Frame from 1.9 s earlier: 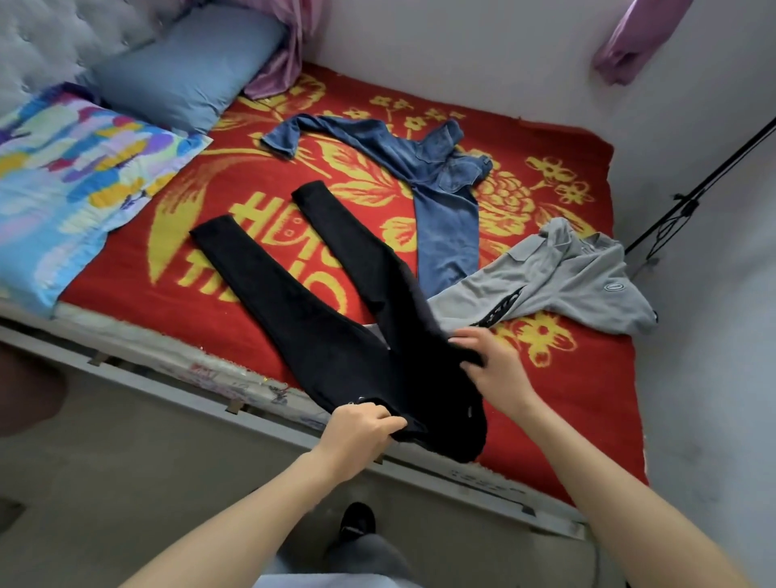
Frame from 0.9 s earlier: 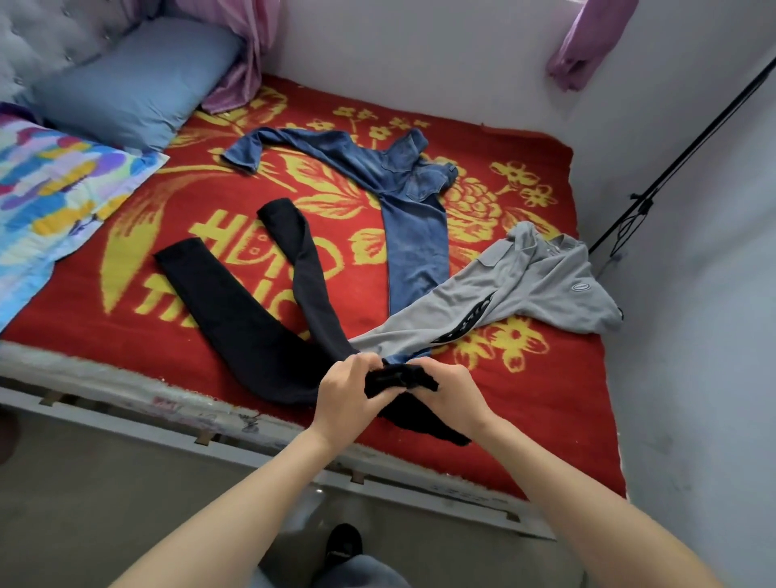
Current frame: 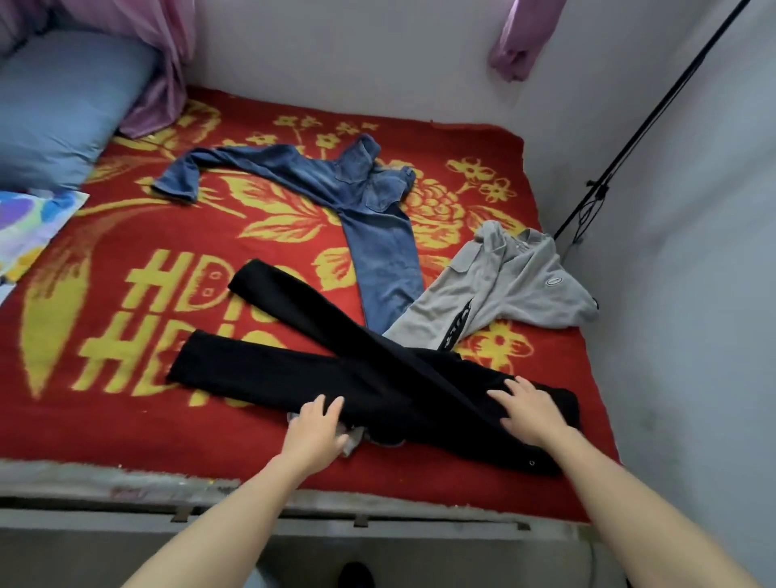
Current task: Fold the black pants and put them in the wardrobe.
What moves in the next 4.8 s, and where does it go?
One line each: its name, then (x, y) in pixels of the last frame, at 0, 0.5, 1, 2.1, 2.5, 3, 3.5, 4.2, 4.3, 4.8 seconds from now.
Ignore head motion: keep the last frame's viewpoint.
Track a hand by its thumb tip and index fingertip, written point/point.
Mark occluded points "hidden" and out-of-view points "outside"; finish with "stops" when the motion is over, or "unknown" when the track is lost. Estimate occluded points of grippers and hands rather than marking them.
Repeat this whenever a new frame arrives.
black pants: (388, 388) (353, 368) (335, 358) (347, 372) (344, 367) (340, 363) (334, 360) (350, 379) (348, 378) (354, 385)
left hand: (348, 428)/(340, 388) (201, 326)/(200, 313) (243, 288)/(245, 291) (181, 356)/(177, 344) (167, 353)/(160, 342) (172, 326)/(170, 316) (167, 323)/(165, 313) (225, 386)/(224, 363) (235, 382)/(233, 358) (338, 431)/(340, 409)
right hand: (500, 413)/(487, 381) (321, 332)/(332, 325) (317, 327)/(338, 303) (276, 411)/(278, 391) (294, 424)/(309, 376) (385, 395)/(384, 392) (376, 388)/(379, 388) (330, 398)/(347, 392) (355, 395)/(366, 388) (483, 443)/(500, 448)

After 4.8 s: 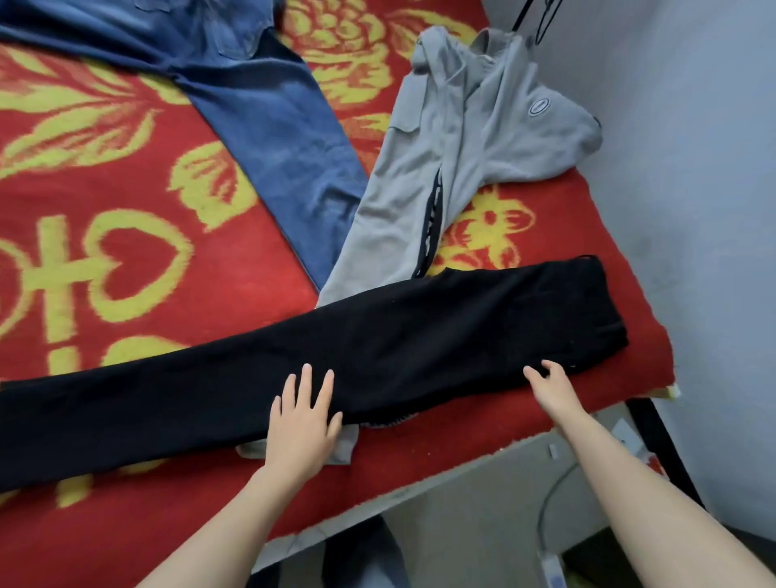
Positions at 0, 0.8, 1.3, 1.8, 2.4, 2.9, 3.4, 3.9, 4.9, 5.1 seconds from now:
black pants: (327, 358) (363, 350) (318, 371) (150, 439) (163, 436) (167, 429) (175, 423) outside (80, 444) (61, 448)
left hand: (332, 437)/(320, 400) (383, 397)/(366, 369) (285, 392)/(266, 365) outside/(1, 399) outside (71, 475)/(46, 429) (83, 496)/(69, 444) outside (76, 563)/(37, 479) (69, 558)/(30, 480)
right hand: (525, 368)/(542, 361) (585, 339)/(597, 355) (504, 281)/(511, 274) outside (221, 450)/(248, 411) (247, 380)/(251, 350) (313, 389)/(324, 382) outside (170, 479)/(99, 473) (117, 457)/(85, 466)

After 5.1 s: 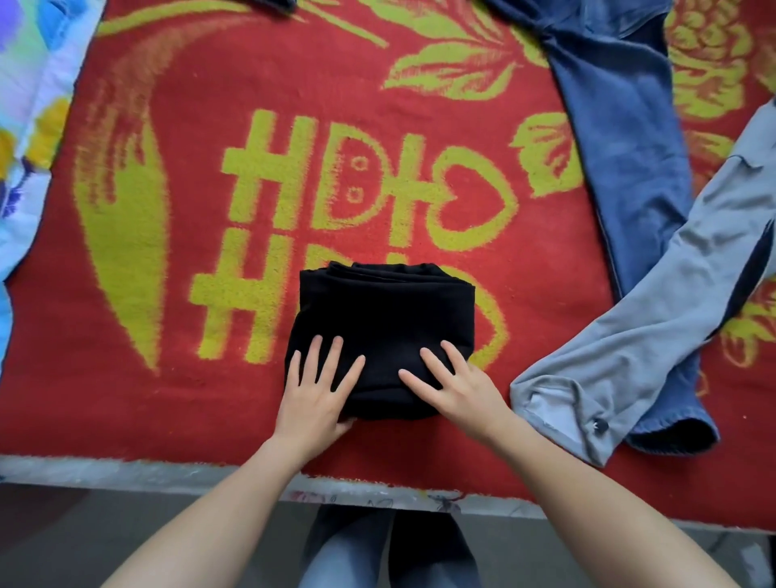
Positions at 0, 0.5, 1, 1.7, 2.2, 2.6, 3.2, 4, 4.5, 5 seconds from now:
black pants: (383, 337) (350, 318) hidden hidden hidden hidden hidden hidden outside outside
left hand: (346, 424)/(356, 352) (277, 338)/(325, 309) unknown
right hand: (442, 368)/(408, 362) (456, 314)/(399, 316) unknown

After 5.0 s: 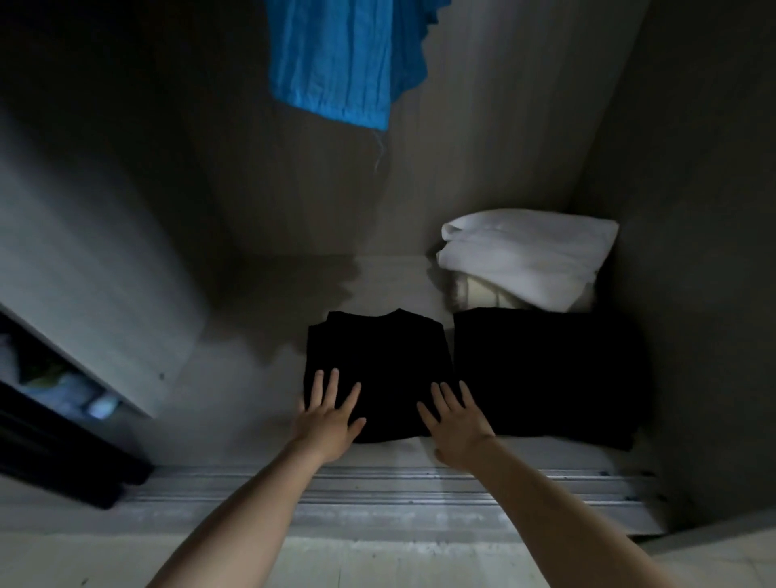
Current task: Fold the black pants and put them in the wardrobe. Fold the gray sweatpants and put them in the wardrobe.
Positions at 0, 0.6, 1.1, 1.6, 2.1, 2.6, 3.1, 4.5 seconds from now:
black pants: (380, 373) (428, 278) (428, 278) hidden hidden hidden hidden hidden
left hand: (364, 411)/(356, 373) (435, 429)/(408, 415) unknown
right hand: (430, 436)/(417, 393) (591, 425)/(564, 399) unknown

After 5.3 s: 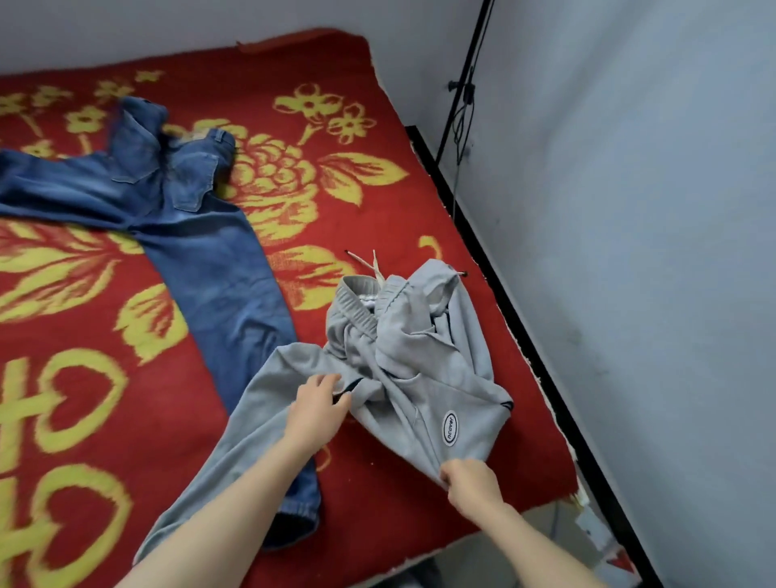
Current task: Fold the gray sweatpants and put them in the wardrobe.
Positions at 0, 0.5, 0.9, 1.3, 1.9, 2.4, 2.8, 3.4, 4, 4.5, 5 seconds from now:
gray sweatpants: (394, 382) (386, 429) (394, 432) (406, 429) (406, 430) (364, 402) (86, 558) outside outside outside outside
left hand: (347, 389)/(337, 372) (344, 387)/(334, 367) (357, 377)/(350, 354) (365, 365)/(383, 334) (335, 379)/(324, 364) (185, 349)/(153, 354) outside unknown
right hand: (459, 481)/(447, 477) (388, 383)/(387, 363) (455, 397)/(426, 359) (491, 397)/(484, 383) (471, 391)/(443, 364) (487, 319)/(482, 309) (267, 488)/(262, 505) unknown

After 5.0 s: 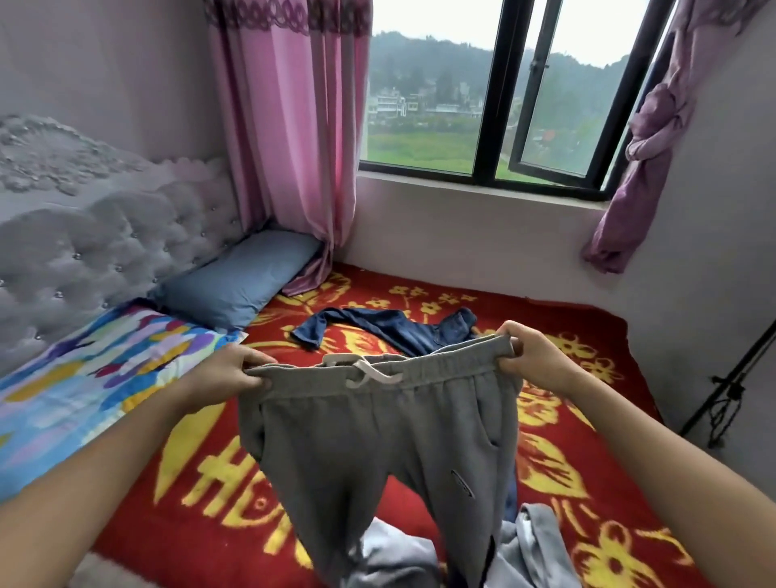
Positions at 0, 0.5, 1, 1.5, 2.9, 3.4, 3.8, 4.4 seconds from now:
gray sweatpants: (388, 467) (382, 471) (330, 355) (230, 247) (202, 314) (191, 338) (168, 346) (170, 347)
left hand: (272, 388)/(285, 376) (270, 407)/(268, 406) (225, 245)/(216, 239) (114, 34)/(89, 20) (153, 189)/(135, 186) (155, 204)/(143, 192) (177, 229)/(165, 220) (177, 234)/(167, 226)
right hand: (499, 365)/(497, 351) (483, 383)/(475, 382) (429, 232)/(421, 228) (412, 68)/(416, 43) (293, 178)/(295, 181) (326, 281)/(321, 269) (254, 264)/(246, 268) (241, 297)/(242, 304)

